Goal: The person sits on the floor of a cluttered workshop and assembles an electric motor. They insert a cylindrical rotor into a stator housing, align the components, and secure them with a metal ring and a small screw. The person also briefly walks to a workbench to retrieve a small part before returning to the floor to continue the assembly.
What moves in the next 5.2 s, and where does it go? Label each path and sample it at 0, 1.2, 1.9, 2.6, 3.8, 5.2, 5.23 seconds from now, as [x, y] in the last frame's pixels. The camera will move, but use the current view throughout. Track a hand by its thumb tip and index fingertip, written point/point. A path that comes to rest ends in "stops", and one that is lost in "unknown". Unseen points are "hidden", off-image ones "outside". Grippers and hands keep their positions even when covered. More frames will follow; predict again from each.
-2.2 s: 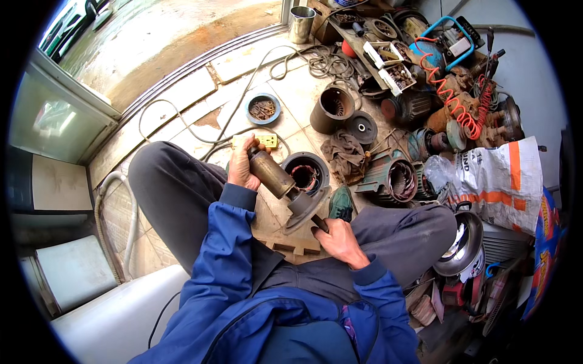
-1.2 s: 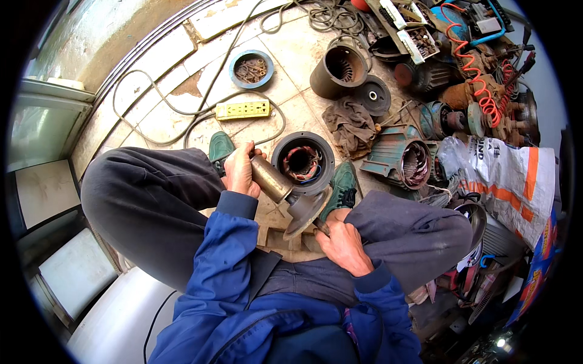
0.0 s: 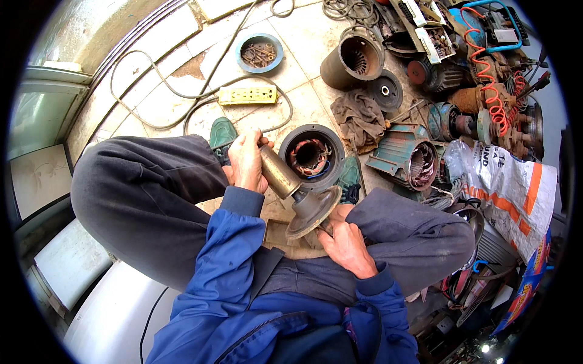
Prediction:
metal rotor with shaft and round end plate: [292, 187] [298, 179] [312, 169] [291, 191] [357, 127] [336, 137] [335, 137]
left hand: [256, 130]/[261, 134] [228, 124]/[265, 125] [249, 113]/[283, 114] [240, 142]/[252, 151] [320, 200]/[316, 201] [331, 211]/[327, 204] [331, 213]/[326, 205]
right hand: [320, 230]/[330, 230] [322, 227]/[332, 228] [336, 215]/[340, 217] [339, 227]/[343, 222] [383, 145]/[392, 147] [340, 172]/[346, 172] [343, 171]/[347, 171]

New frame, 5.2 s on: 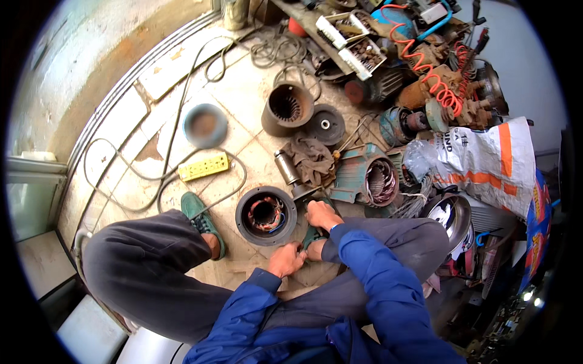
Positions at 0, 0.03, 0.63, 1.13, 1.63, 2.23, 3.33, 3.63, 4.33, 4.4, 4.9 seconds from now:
left hand: [305, 253]/[301, 247] [305, 254]/[300, 248] [287, 252]/[284, 233] [219, 206]/[223, 171] [233, 177]/[236, 156] [55, 230]/[61, 233] [441, 304]/[431, 294] [485, 303]/[483, 295] [449, 314]/[447, 313] [457, 313]/[454, 311] [463, 327]/[460, 327]
right hand: [306, 214]/[312, 212] [308, 213]/[312, 211] [343, 217]/[355, 210] [344, 231]/[345, 220] [319, 212]/[318, 207] [416, 350]/[412, 350] outside outside outside outside outside

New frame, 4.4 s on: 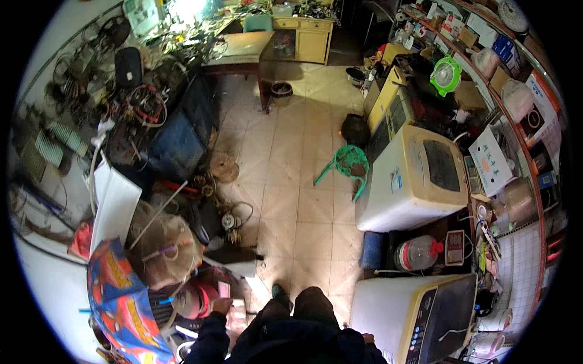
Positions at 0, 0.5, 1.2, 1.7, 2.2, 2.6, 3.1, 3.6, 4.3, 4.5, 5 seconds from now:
left hand: [229, 300]/[231, 302] [242, 226]/[244, 231] [260, 126]/[261, 132] [275, 86]/[275, 90] [269, 62]/[267, 64] [253, 43]/[251, 46] [254, 48]/[249, 52] [254, 49]/[249, 53] [257, 46]/[254, 51] [257, 47]/[254, 50] [253, 49]/[250, 51]
right hand: [344, 319]/[344, 322] [351, 240]/[353, 243] [357, 136]/[360, 140] [353, 96]/[355, 98] [330, 56]/[331, 58] [322, 53]/[323, 55] [272, 38]/[273, 39] [243, 35]/[244, 37] [182, 42]/[178, 43] [179, 45]/[176, 47] [202, 15]/[199, 13]

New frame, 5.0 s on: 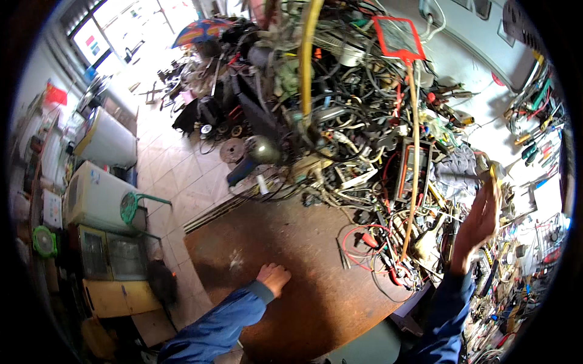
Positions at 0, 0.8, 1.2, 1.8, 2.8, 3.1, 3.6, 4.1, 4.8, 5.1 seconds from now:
flat steel ruler: [466, 177] [165, 335] [149, 291] [110, 193] [129, 96] [146, 93] [148, 80] [150, 70] [156, 69] [161, 61]
left hand: [278, 284]/[283, 277] [163, 346]/[171, 347] [144, 302]/[153, 301] [106, 207]/[110, 210] [108, 107]/[109, 109] [112, 104]/[114, 106] [117, 86]/[118, 88] [120, 80]/[121, 81] [130, 67]/[130, 68] [136, 60]/[136, 61]
right hand: [483, 190]/[490, 174] [164, 331]/[166, 322] [148, 283]/[153, 275] [109, 177]/[113, 176] [129, 95]/[132, 94] [144, 94]/[148, 93] [153, 100]/[157, 101] [147, 72]/[149, 72] [152, 71]/[153, 71] [158, 62]/[158, 63]

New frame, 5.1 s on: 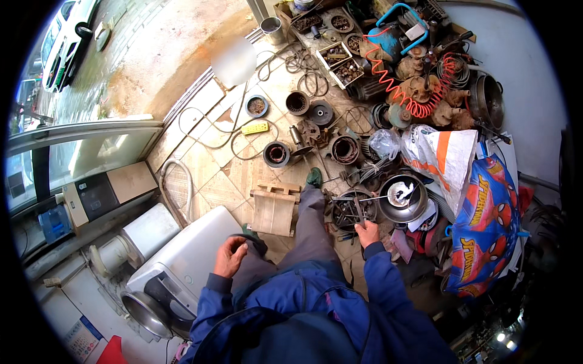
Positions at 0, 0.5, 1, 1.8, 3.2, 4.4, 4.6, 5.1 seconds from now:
grey stator housing with copper windings: [276, 154] [276, 154] [276, 154] [276, 154] [276, 154] [273, 142] stops
flat steel ruler: [360, 212] [314, 178] [310, 166] [305, 149] [301, 167] [280, 140] [274, 138] [273, 140]
small wooden folding stool: [273, 211] [273, 211] [273, 211] [275, 206] [283, 198] stops
left hand: [246, 246]/[246, 241] [243, 211]/[242, 209] [255, 268]/[254, 267] [275, 209]/[276, 195] [263, 158]/[260, 155] [263, 135]/[266, 136] stops
right hand: [355, 225]/[359, 229] [312, 186]/[319, 191] [252, 212]/[254, 219] [300, 154]/[302, 156] [292, 174]/[298, 161] [278, 142]/[281, 139] [273, 141]/[274, 136] [277, 143]/[273, 139]

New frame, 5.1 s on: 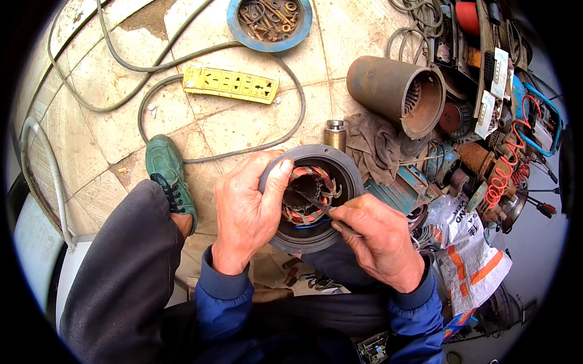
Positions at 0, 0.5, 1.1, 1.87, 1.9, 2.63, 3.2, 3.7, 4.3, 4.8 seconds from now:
grey stator housing with copper windings: [310, 197] [311, 205] [311, 209] [309, 215] [310, 216] [310, 212] [312, 209] stops
flat steel ruler: [326, 209] [314, 220] [311, 221] [315, 231] [315, 232] [327, 217] [319, 207] stops
left hand: [286, 164]/[284, 163] [289, 174]/[286, 166] [292, 180]/[288, 171] [304, 186]/[295, 175] [304, 186]/[295, 175] [302, 179]/[297, 174] [298, 172]/[296, 164] [302, 172]/[295, 168] [297, 175]/[292, 171] [305, 169]/[294, 163]
right hand: [339, 230]/[336, 213] [340, 242]/[324, 225] [332, 240]/[320, 225] [337, 248]/[318, 228] [336, 248]/[317, 229] [329, 222]/[329, 211] [323, 217]/[326, 206] [317, 222]/[323, 222] [315, 224]/[325, 225] [326, 218]/[326, 212]

